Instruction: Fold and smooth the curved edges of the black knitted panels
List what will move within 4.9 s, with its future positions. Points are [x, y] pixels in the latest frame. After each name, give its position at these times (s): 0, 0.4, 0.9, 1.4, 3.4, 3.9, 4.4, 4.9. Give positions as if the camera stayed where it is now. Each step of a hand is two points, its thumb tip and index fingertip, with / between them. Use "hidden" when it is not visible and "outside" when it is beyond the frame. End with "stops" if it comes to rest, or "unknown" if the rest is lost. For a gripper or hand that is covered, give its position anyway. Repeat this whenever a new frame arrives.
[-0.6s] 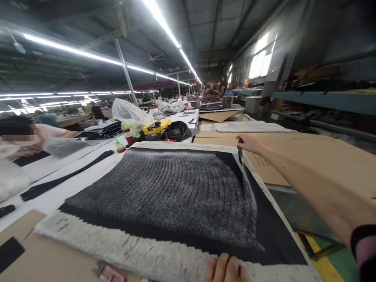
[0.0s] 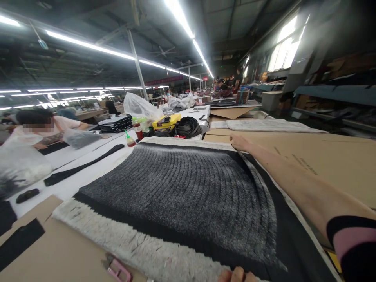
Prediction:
black curved fabric panel: [283, 211] [283, 212] [291, 219] [291, 219] hidden hidden [157, 1] hidden
right hand: [228, 144]/[229, 140] [234, 153]/[235, 152] outside/[303, 280] outside/[296, 279] unknown

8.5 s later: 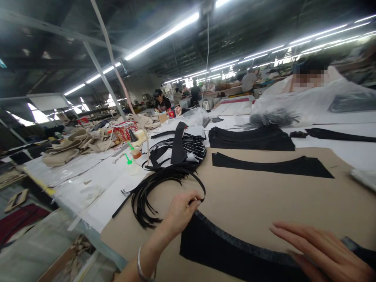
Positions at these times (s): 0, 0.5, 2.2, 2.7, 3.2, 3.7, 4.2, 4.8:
thin black curved strip: [203, 190] [220, 203] hidden hidden [218, 250] [215, 235] stops
left hand: [199, 202]/[203, 204] [217, 215]/[216, 198] unknown
right hand: [288, 250]/[266, 227] [228, 197]/[230, 205] unknown

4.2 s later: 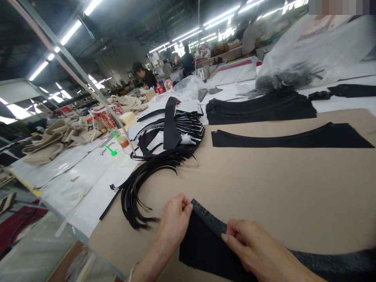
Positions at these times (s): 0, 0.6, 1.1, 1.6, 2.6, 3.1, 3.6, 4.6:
thin black curved strip: [219, 233] [218, 233] [219, 232] [221, 231] [222, 230] [222, 229] [222, 230] [226, 233]
left hand: [189, 206]/[191, 211] [189, 206]/[191, 211] [189, 207]/[192, 210] [189, 207]/[192, 211] [190, 207]/[192, 210] [189, 207]/[193, 210] [190, 207]/[192, 210] [198, 241]/[220, 228]
right hand: [227, 234]/[232, 250] [227, 233]/[232, 252] [228, 231]/[233, 247] [230, 229]/[236, 248] [234, 231]/[235, 245] [232, 229]/[234, 244] [230, 230]/[233, 240] [234, 228]/[240, 241]

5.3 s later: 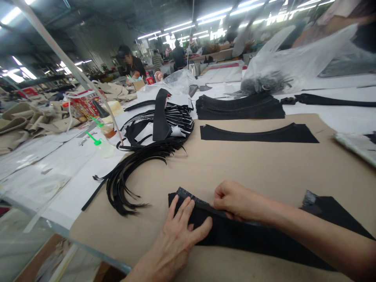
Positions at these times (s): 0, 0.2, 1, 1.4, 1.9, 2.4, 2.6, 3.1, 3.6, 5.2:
thin black curved strip: [220, 215] [215, 215] [214, 214] [221, 213] [247, 223] [246, 223] [246, 223] [248, 224] [267, 226] [263, 225]
left hand: [190, 224]/[210, 217] [187, 223]/[202, 206] [188, 225]/[205, 211] [210, 232]/[225, 216] [215, 233]/[230, 221] [215, 235]/[231, 222] [217, 236]/[231, 222] [217, 228]/[232, 219] [250, 240]/[266, 230] [265, 235]/[281, 229]
right hand: [215, 206]/[220, 213] [221, 212]/[228, 224] [221, 211]/[225, 218] [224, 211]/[227, 218] [271, 218]/[282, 231] [271, 221]/[282, 232] [271, 222]/[280, 230] [272, 224]/[280, 222] [307, 226]/[317, 227] [310, 221]/[321, 224]

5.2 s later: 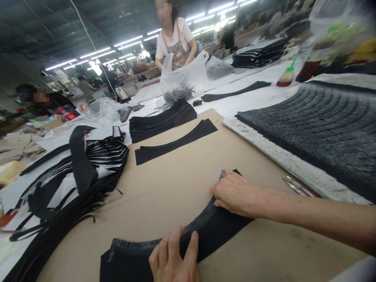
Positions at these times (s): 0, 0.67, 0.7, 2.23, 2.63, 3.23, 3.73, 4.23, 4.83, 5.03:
thin black curved strip: [188, 233] [189, 233] [189, 233] [191, 230] [188, 232] [182, 240] stops
left hand: [190, 243]/[199, 228] [209, 228]/[215, 210] [210, 228]/[216, 210] unknown
right hand: [218, 203]/[224, 201] [227, 182]/[227, 185] [227, 182]/[227, 184] [227, 181]/[227, 179] [226, 178]/[225, 182] [224, 198]/[214, 181] [225, 194]/[221, 191] [226, 184]/[225, 186] [226, 186]/[223, 188] [222, 180]/[224, 184]

